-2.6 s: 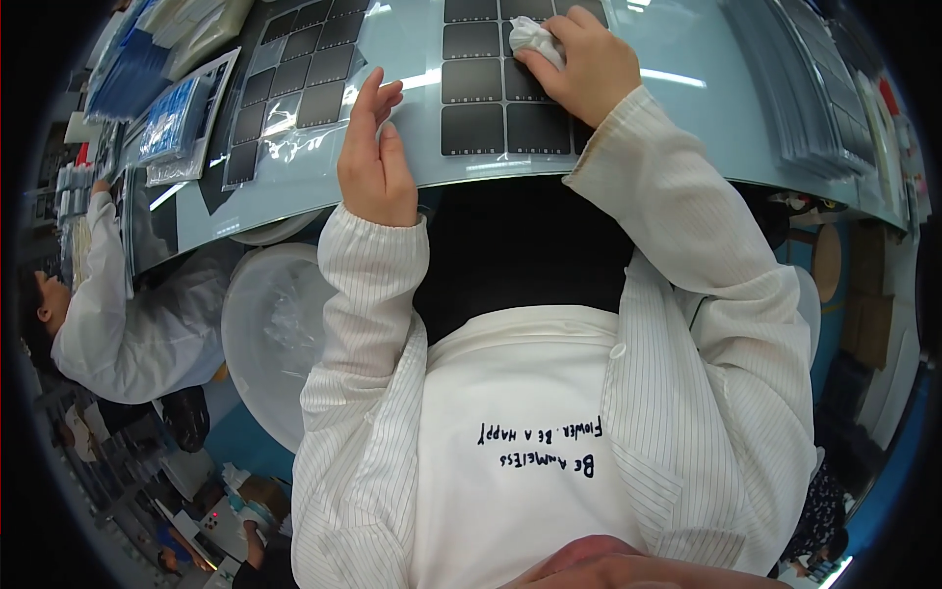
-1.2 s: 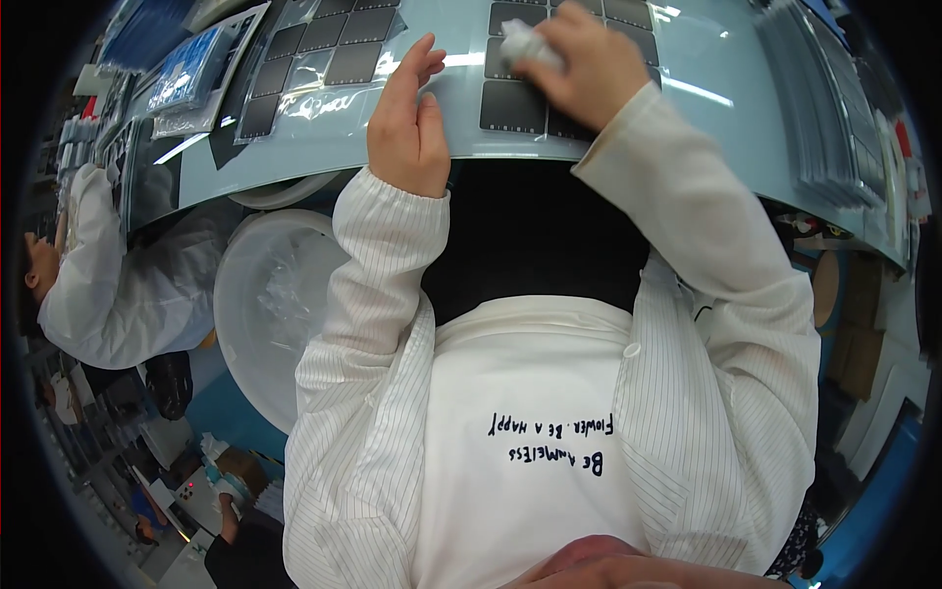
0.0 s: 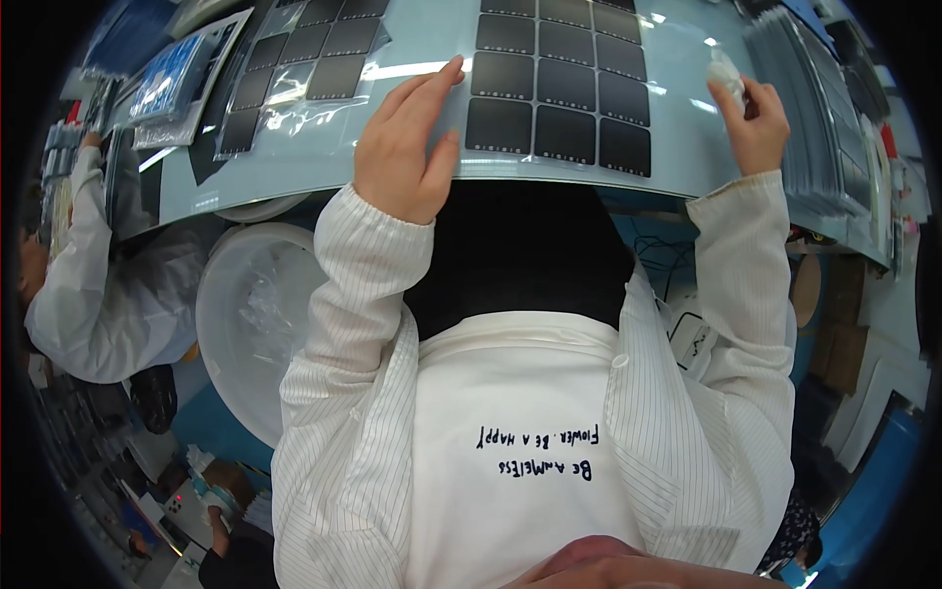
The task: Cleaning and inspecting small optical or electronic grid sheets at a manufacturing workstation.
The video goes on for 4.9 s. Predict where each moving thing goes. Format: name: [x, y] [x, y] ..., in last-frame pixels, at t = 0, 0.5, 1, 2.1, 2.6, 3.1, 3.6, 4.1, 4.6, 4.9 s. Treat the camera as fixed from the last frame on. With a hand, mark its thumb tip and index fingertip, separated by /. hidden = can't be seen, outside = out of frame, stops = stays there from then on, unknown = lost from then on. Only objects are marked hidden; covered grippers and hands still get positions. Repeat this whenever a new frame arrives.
crumpled white wiping cloth: [724, 78] [711, 70] [711, 70] [628, 109] [628, 104] [617, 107] [638, 56] [630, 102] [727, 89] [743, 90]
left hand: [445, 131]/[461, 65] [441, 149]/[466, 80] [440, 150]/[467, 80] [441, 152]/[466, 86] [441, 151]/[469, 87] [442, 150]/[473, 85] [448, 151]/[478, 86] unknown
right hand: [709, 87]/[728, 76] [742, 154]/[724, 125] [727, 77]/[743, 67] [616, 124]/[634, 114] [618, 98]/[644, 90] [596, 122]/[623, 111] [605, 65]/[633, 60] [613, 111]/[638, 106] [678, 102]/[693, 92] [747, 104]/[765, 91]

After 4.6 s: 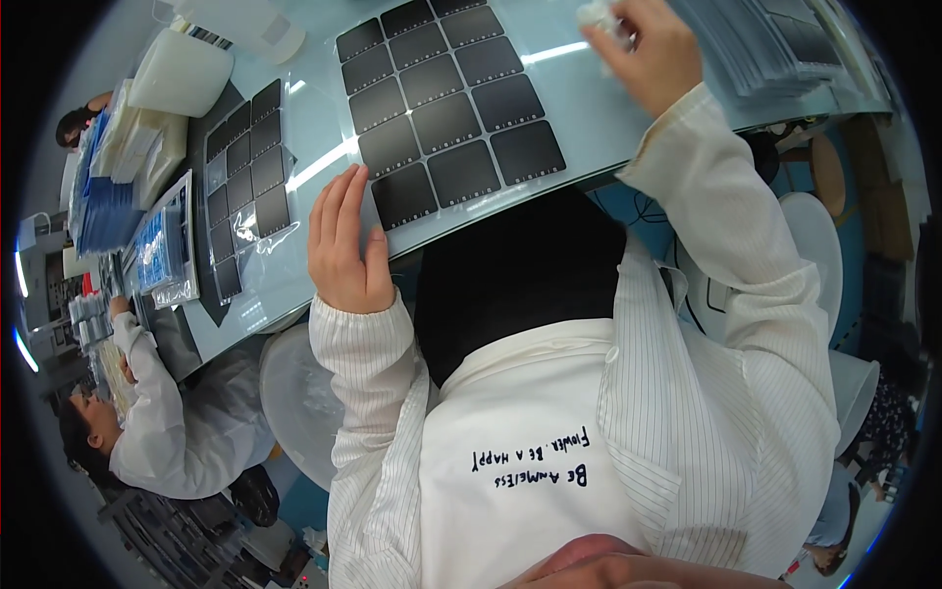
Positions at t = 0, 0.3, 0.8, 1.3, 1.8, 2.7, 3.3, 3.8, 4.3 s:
crumpled white wiping cloth: [602, 21] [622, 6] stops
clear sheet of black panels: [431, 81] [431, 81] [431, 81] [429, 76] outside outside stops
clear sheet of black panels: hidden hidden hidden outside outside outside outside [350, 22] [420, 268]
small scratched black panel: hidden hidden hidden hidden hidden hidden hidden outside [306, 225]
left hand: [372, 235]/[363, 172] [373, 239]/[363, 175] [375, 236]/[366, 173] [375, 241]/[356, 178] [366, 232]/[349, 182] [369, 224]/[358, 175] [372, 224]/[353, 178] [353, 224]/[341, 176] [305, 296]/[333, 265]
right hand: [571, 64]/[584, 42] [645, 21]/outside [606, 116]/[583, 113] [523, 181]/[561, 176] [815, 9]/[812, 4] unknown

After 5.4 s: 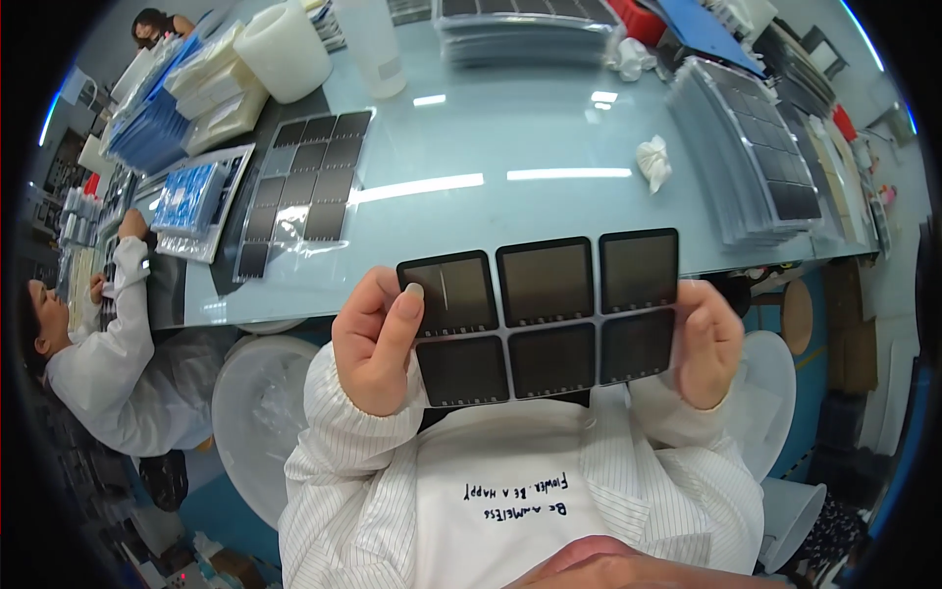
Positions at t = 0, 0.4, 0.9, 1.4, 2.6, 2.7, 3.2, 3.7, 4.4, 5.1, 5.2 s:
clear sheet of black panels: [551, 368] [530, 387] [526, 379] [527, 376] [501, 354] [503, 355] [496, 355] [475, 354] [490, 348] [506, 339] [512, 338]
small scratched black panel: [447, 294] [435, 341] [432, 300] [418, 303] [337, 324] [339, 326] [329, 326] [312, 322] [330, 337] [336, 340] [341, 342]
left hand: [409, 287]/[414, 310] [406, 290]/[425, 324] [440, 279]/[455, 263] [445, 320]/[475, 291] [380, 310]/[383, 292] [380, 311]/[382, 293] [369, 313]/[374, 294] [345, 312]/[350, 288] [347, 338]/[347, 274] [373, 337]/[367, 304] [381, 337]/[373, 303]
right hand: [688, 307]/[665, 302] [620, 312]/[612, 310] [617, 291]/[607, 288] [610, 290]/[604, 292] [608, 303]/[630, 324] [612, 302]/[632, 323] [607, 302]/[621, 313] [585, 312]/[600, 314] [642, 270]/[624, 277] [667, 233]/[652, 193] [674, 235]/[662, 199]

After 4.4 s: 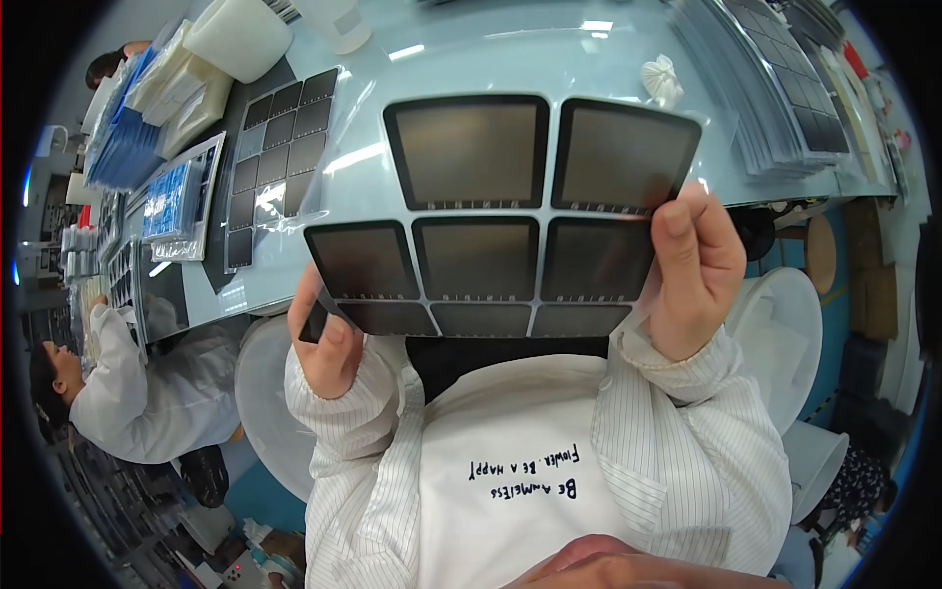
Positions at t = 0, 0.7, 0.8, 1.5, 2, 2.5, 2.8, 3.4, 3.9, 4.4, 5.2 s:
clear sheet of black panels: [481, 317] [495, 308] [502, 307] [565, 302] [610, 245] [562, 235] [541, 233] [468, 231] [476, 120] [534, 120] [686, 25]
small scratched black panel: [313, 322] [318, 326] [322, 328] [375, 338] [393, 341] [352, 335] [327, 340] [287, 341] [294, 338] [322, 336] hidden
left hand: [330, 322]/[324, 250] [356, 316]/[346, 281] [363, 316]/[351, 279] [429, 328]/[420, 289] [446, 332]/[444, 297] [400, 316]/[400, 284] [369, 311]/[367, 280] [314, 324]/[309, 281] [324, 315]/[320, 272] [357, 316]/[353, 282] unknown
right hand: [658, 209]/[636, 219] [686, 162]/[661, 113] [694, 165]/[675, 119] [736, 164]/[723, 126] [795, 131]/[776, 93] [784, 114]/[759, 61] [777, 113]/[748, 62] [704, 34]/[652, 31] outside outside unknown

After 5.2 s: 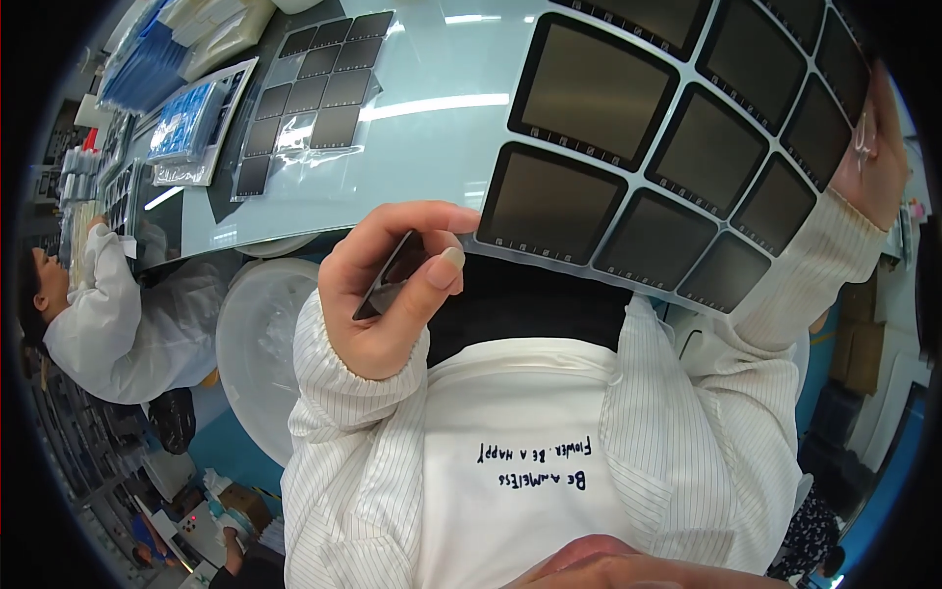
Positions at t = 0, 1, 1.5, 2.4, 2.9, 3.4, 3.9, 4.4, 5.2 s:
clear sheet of black panels: [751, 52] [596, 28] [496, 4] [563, 112] [562, 130] [555, 143] [506, 119] [542, 132] [535, 126]
small scratched black panel: hidden [304, 268] [282, 257] [351, 277] [363, 285] [367, 297] [343, 271] [409, 303] hidden

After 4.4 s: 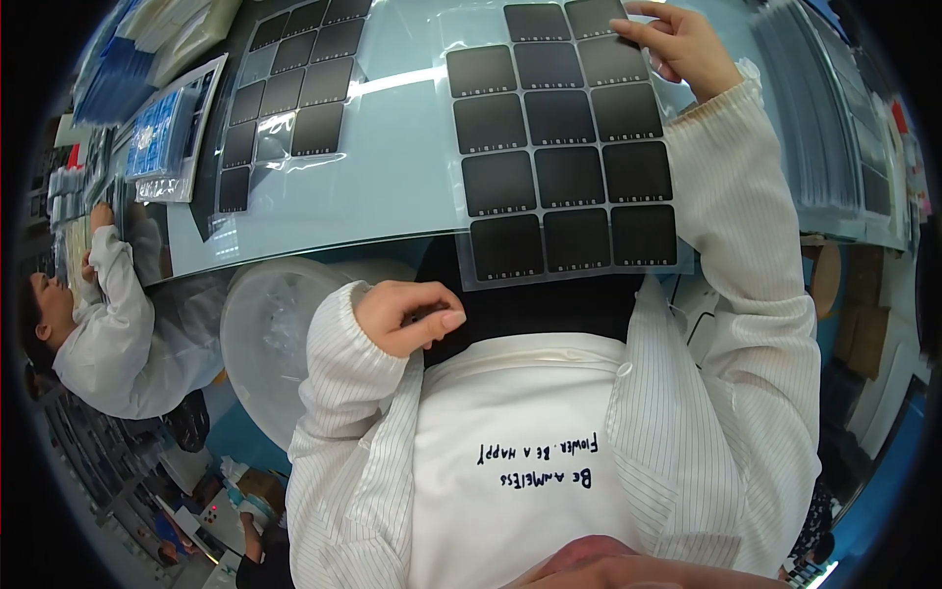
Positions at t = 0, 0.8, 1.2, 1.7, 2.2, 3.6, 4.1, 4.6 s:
partly filled clear sheet of black panels: [281, 93] [281, 93] [281, 93] [281, 93] [287, 91] [273, 108] [288, 103] [304, 86]
small black panel: [233, 190] [233, 190] [233, 190] [233, 190] [243, 191] [236, 158] outside [508, 20]
left hand: [453, 310]/[454, 315] [295, 205]/[299, 204] [260, 216]/[253, 216] [223, 227]/[201, 224] [251, 193]/[229, 194] [230, 127]/[258, 101] [229, 177]/[245, 173] [249, 186]/[249, 146]
right hand: [620, 25]/[625, 25] [658, 185]/[650, 143] [656, 192]/[649, 148] [732, 200]/[732, 132] [446, 201]/[414, 147] [253, 122]/[272, 109] outside [519, 33]/[525, 28]

